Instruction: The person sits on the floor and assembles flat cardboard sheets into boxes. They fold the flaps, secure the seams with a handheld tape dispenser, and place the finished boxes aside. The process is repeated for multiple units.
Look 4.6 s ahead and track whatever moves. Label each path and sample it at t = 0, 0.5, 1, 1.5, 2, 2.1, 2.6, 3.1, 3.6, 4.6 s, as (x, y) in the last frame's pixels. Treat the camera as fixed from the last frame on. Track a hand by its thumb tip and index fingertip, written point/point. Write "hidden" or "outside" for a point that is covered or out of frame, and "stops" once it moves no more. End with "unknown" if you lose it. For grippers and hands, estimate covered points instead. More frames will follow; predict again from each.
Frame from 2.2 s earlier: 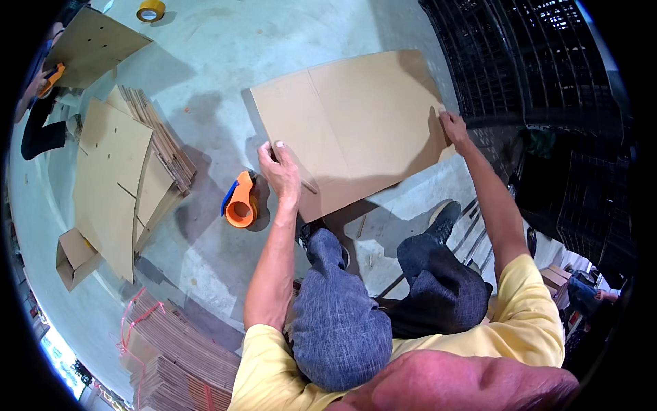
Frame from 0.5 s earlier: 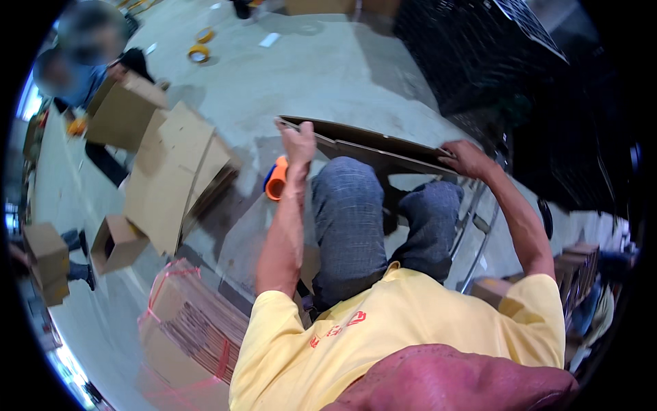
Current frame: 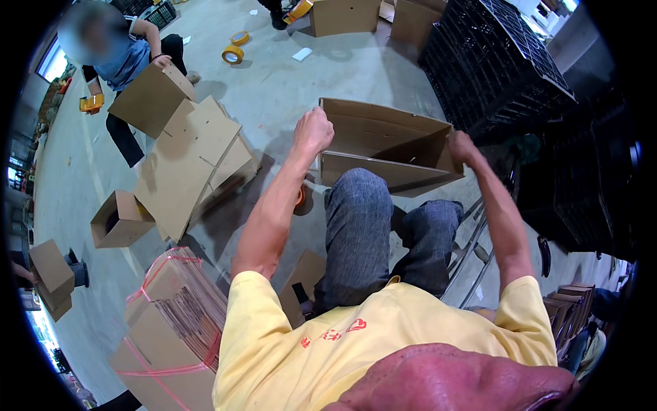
brown cardboard box: (388, 146) (372, 148) (373, 147) (377, 150) (384, 154) (389, 154) (386, 158) (378, 156) stops
left hand: (325, 121)/(319, 122) (335, 142)/(333, 143) (351, 149)/(328, 152) (343, 142)/(326, 123) (349, 157)/(329, 149) (348, 157)/(333, 146) (411, 127)/(402, 130) (405, 147)/(400, 130) (407, 147)/(399, 135) (424, 151)/(416, 138)
right hand: (447, 136)/(451, 141) (408, 148)/(410, 138) (410, 142)/(404, 137) (421, 168)/(421, 165) (433, 170)/(438, 164) (437, 177)/(443, 175) (421, 170)/(429, 156) (421, 171)/(439, 150) (424, 167)/(434, 154) (430, 173)/(444, 159)

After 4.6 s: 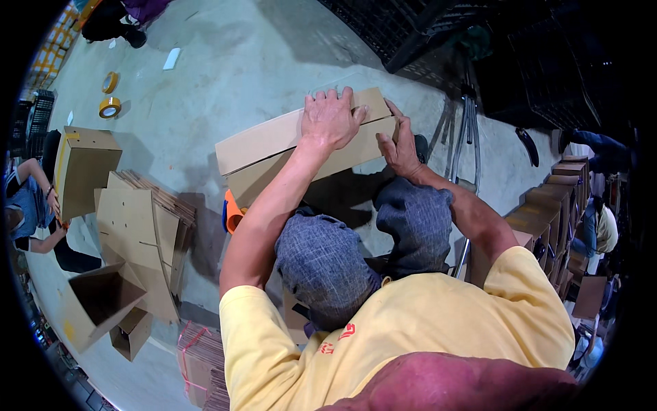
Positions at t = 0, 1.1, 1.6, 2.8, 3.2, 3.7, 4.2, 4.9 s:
brown cardboard box: (306, 144) (312, 140) (311, 139) (281, 141) (293, 128) (295, 127) (305, 127) (305, 127)
orange and blue tape dispenser: (232, 213) (232, 213) (235, 208) (324, 120) (330, 115) (332, 117) (344, 110) (352, 107)
left hand: (362, 110)/(345, 95) (211, 140)/(214, 126) (235, 219)/(227, 206) (325, 147)/(303, 113) (326, 145)/(306, 110) (324, 147)/(306, 111) (328, 146)/(330, 97) (322, 146)/(346, 106)
right hand: (380, 134)/(391, 108) (385, 107)/(377, 104) (387, 104)/(379, 103) (346, 110)/(344, 99) (360, 102)/(351, 135) (348, 107)/(349, 131) (351, 107)/(352, 126) (399, 96)/(398, 110)

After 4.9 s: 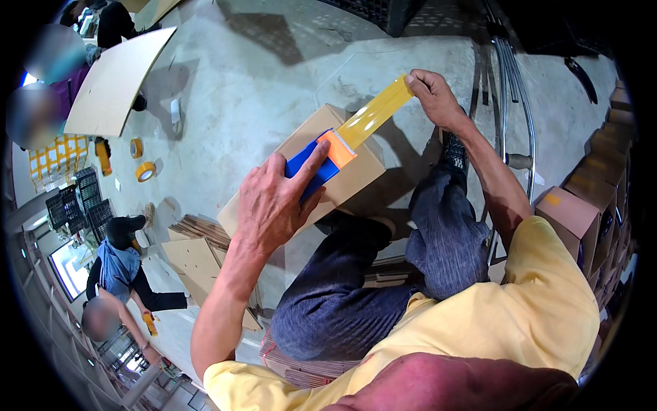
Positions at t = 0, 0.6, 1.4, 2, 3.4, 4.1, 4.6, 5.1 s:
brown cardboard box: (303, 173) (309, 170) (286, 190) (258, 229) (291, 192) (305, 194) (254, 233) (279, 238)
orange and blue tape dispenser: (316, 162) (326, 155) (325, 161) (281, 196) (275, 222) (292, 228) (286, 242) (286, 242)
left hand: (316, 192)/(324, 142) (316, 184)/(333, 136) (326, 182)/(334, 137) (284, 196)/(287, 170) (287, 224)/(275, 208) (295, 226)/(292, 217) (236, 197)/(227, 181) (248, 206)/(248, 195)
right hand: (405, 77)/(411, 93) (368, 128)/(374, 132) (363, 149)/(353, 118) (344, 130)/(348, 116) (362, 72)/(373, 71) (387, 78)/(389, 74) (387, 49)/(385, 55) (412, 34)/(408, 28)

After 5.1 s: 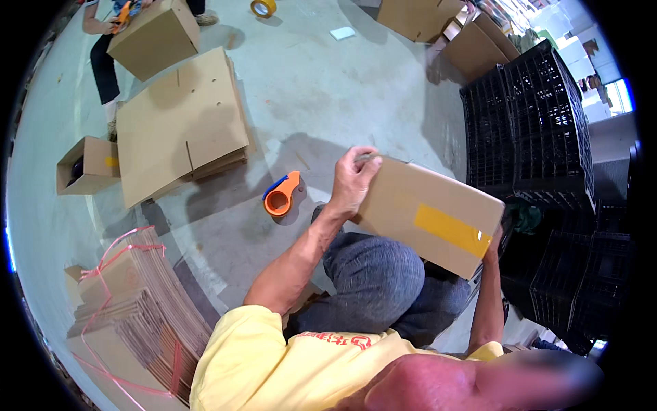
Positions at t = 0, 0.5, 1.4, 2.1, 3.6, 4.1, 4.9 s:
brown cardboard box: (429, 214) (425, 166) (548, 404) hidden hidden hidden hidden
yellow tape roll: (264, 7) (264, 7) (264, 7) (264, 7) (264, 7) (330, 54) (345, 200)
left hand: (379, 160)/(375, 154) (465, 219)/(491, 190) (448, 193)/(455, 180) (459, 262)/(468, 249) (314, 28)/(312, 17) (333, 42)/(333, 33) (343, 197)/(335, 178)
right hand: (489, 215)/(487, 210) (450, 222)/(459, 185) outside (469, 248)/(479, 239) (341, 95)/(351, 87) (364, 101)/(373, 90) (360, 194)/(353, 185)

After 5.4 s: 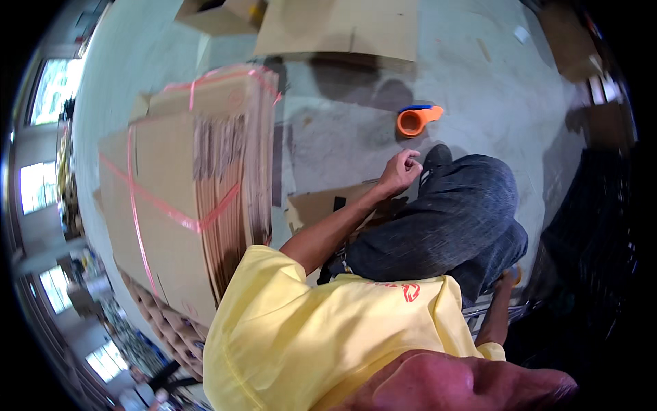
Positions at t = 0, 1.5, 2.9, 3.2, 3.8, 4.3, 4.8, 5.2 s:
yellow tape roll: (513, 274) hidden (499, 276) stops
bundle of flat cardboard tied with pink string: (174, 211) (185, 241) (324, 210) (531, 220) (584, 203) (577, 186) (547, 183) (553, 193)
left hand: (416, 167)/(414, 154) (229, 268)/(232, 258) (297, 180)/(307, 173) (357, 139)/(375, 131) (567, 172)/(580, 127) (601, 205)/(606, 181) (583, 195)/(596, 182) (557, 155)/(578, 133)
right hand: (505, 263)/(503, 260) (239, 230)/(230, 211) (531, 249)/(527, 233) unknown

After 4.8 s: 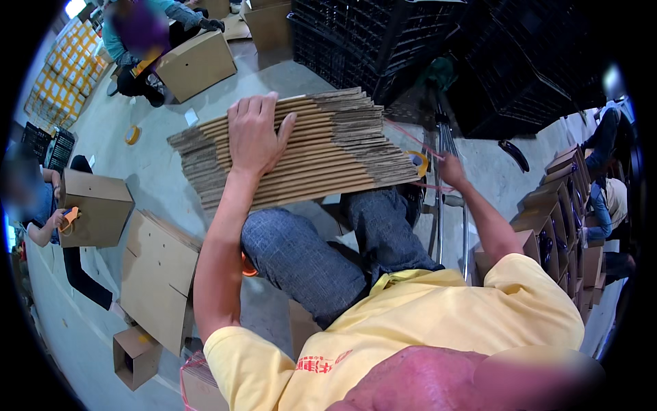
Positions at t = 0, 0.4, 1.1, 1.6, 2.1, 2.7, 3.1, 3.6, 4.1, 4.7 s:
bundle of flat cardboard tied with pink string: (293, 149) (293, 155) (253, 167) (244, 173) (244, 167) (296, 143) (295, 156) (293, 146) stops
left hand: (290, 114)/(277, 93) (248, 164)/(226, 135) (158, 204)/(158, 202) (189, 201)/(172, 205) (190, 194)/(201, 182) (237, 201)/(234, 194) (247, 211)/(243, 207) (292, 201)/(281, 184) (297, 202)/(288, 185) (294, 171)/(293, 160)
right hand: (436, 162)/(435, 155) (379, 144)/(370, 142) (320, 162)/(324, 162) (317, 137)/(318, 143) (314, 127)/(313, 139) (291, 167)/(298, 176) (322, 199)/(319, 205) (323, 189)/(321, 193) (312, 210)/(299, 209) (315, 143)/(311, 133)

